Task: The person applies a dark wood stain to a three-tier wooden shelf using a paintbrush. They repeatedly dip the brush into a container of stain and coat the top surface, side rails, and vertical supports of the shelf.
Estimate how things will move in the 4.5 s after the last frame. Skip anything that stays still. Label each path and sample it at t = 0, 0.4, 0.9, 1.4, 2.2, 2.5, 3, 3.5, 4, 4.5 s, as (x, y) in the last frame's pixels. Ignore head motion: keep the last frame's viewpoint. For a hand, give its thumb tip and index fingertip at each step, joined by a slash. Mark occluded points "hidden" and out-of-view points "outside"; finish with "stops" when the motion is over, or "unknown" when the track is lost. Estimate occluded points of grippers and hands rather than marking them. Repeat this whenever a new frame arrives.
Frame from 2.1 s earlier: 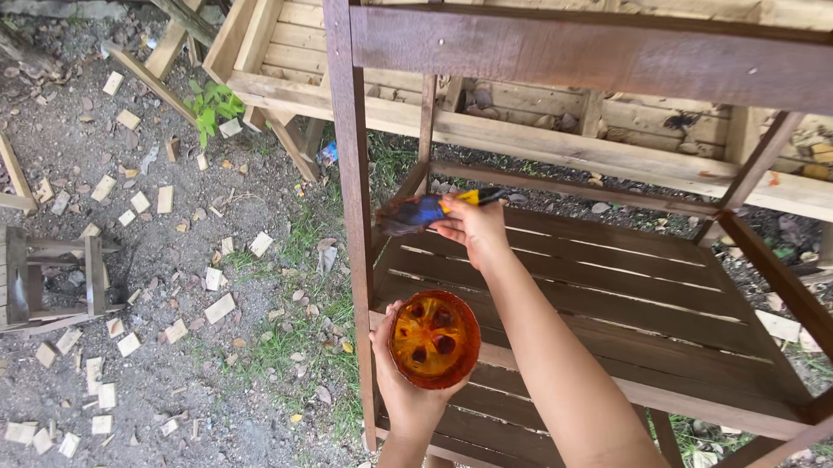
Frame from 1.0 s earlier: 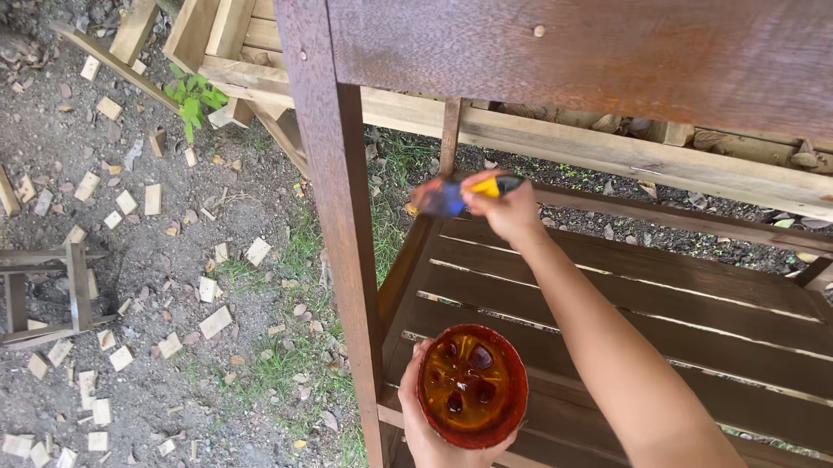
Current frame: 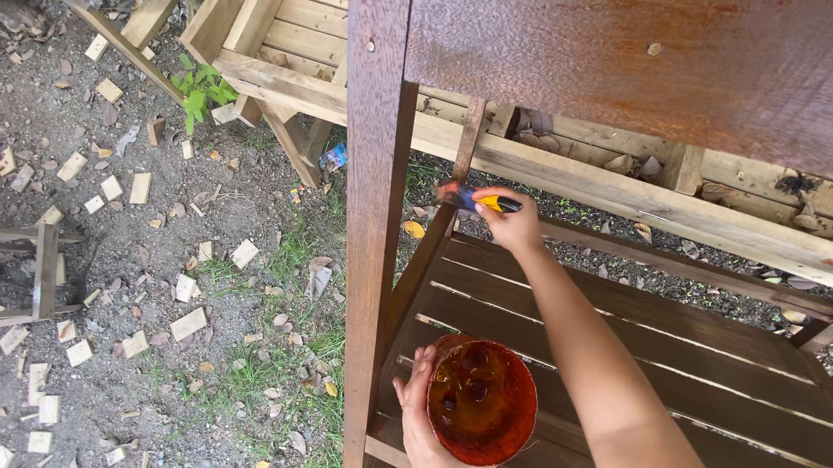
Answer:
paintbrush with yellow and black handle: (479, 200) (495, 214) (485, 235) (478, 260) (465, 313) (471, 269) (480, 287) (489, 244) (453, 351) (455, 324)
plastic cup of wood stain: (479, 399) (474, 400) (464, 398) (453, 397) (430, 416) outside outside outside outside outside
left hand: (503, 412)/(421, 363) (503, 420)/(416, 371) (500, 424)/(407, 369) (496, 419)/(399, 369) (491, 431)/(370, 394) outside/(298, 419) outside/(309, 422) outside/(321, 424) outside/(361, 437) outside/(338, 450)
right hand: (475, 206)/(472, 197) (489, 215)/(490, 207) (481, 237)/(481, 230) (477, 266)/(475, 258) (460, 320)/(457, 312) (466, 268)/(466, 262) (498, 287)/(499, 279) (498, 242)/(501, 237) (466, 359)/(467, 344) (467, 324)/(471, 314)

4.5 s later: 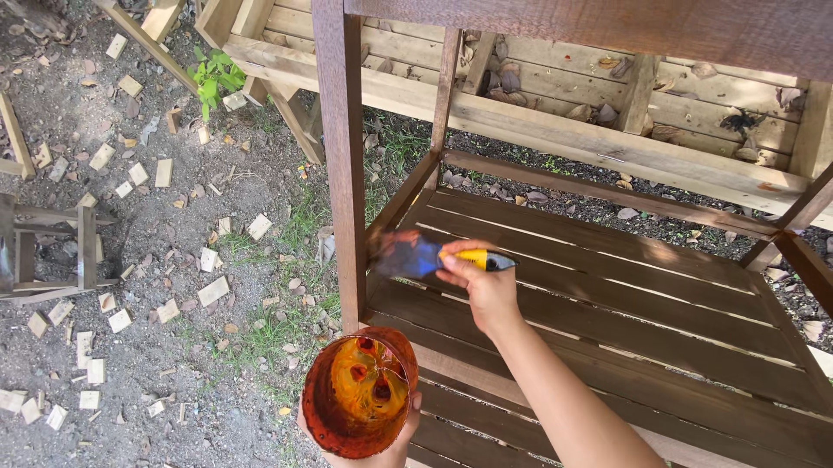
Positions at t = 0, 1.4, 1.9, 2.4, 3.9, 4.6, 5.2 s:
paintbrush with yellow and black handle: (440, 257) (438, 276) (426, 253) (434, 185) (536, 188) (486, 181) (454, 178)
plastic cup of wood stain: (361, 393) (358, 392) (377, 385) (442, 314) (455, 230) (447, 234) (453, 238)
left hand: (417, 396)/(341, 352) (413, 397)/(358, 344) (446, 390)/(384, 340) (482, 337)/(402, 286) (485, 258)/(426, 215) (477, 258)/(417, 217) (483, 262)/(423, 221)
right hand: (450, 257)/(453, 249) (441, 282)/(440, 272) (431, 254)/(431, 245) (435, 185)/(434, 178) (535, 195)/(537, 185) (484, 188)/(484, 177) (466, 214)/(459, 204)

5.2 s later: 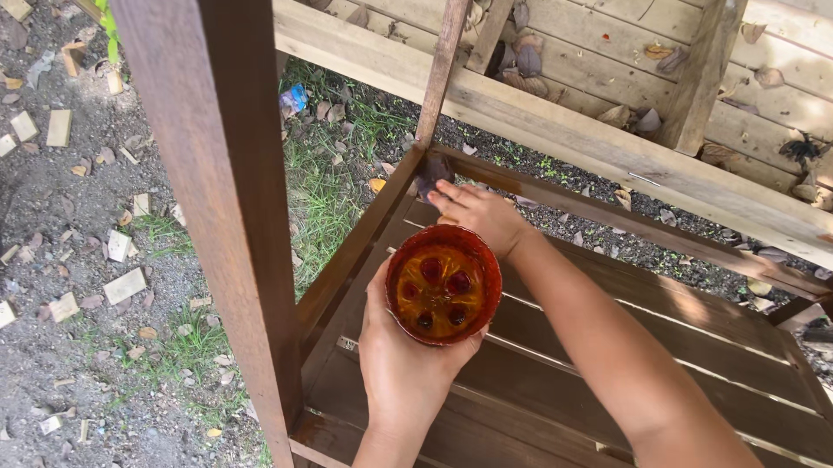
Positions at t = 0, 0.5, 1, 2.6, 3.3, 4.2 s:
paintbrush with yellow and black handle: (439, 179) (455, 176) (550, 208) (602, 260) (809, 326) outside
plastic cup of wood stain: (442, 285) (459, 289) (483, 293) (564, 307) (698, 349) (744, 374)
left hand: (483, 323)/(402, 255) (504, 332)/(420, 262) (528, 336)/(444, 263) (607, 365)/(537, 270) (697, 392)/(681, 284) (713, 397)/(804, 345)
right hand: (450, 226)/(442, 212) (473, 223)/(474, 217) (577, 259)/(563, 250) (615, 267)/(619, 260) (803, 337)/(817, 330) outside

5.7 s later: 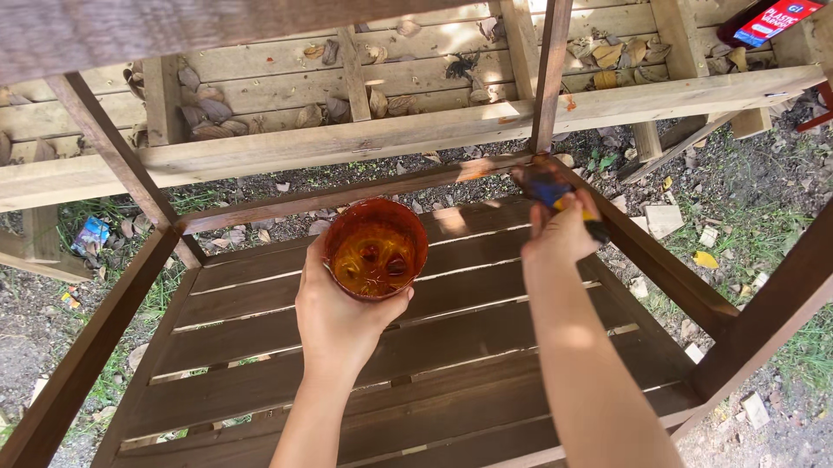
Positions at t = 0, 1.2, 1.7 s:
paintbrush with yellow and black handle: (557, 198) (536, 210) (547, 202)
plastic cup of wood stain: (375, 250) (403, 254) (392, 258)
left hand: (406, 287)/(339, 229) (433, 287)/(374, 226) (424, 292)/(363, 229)
right hand: (566, 197)/(574, 195) (547, 200)/(551, 205) (554, 200)/(550, 203)

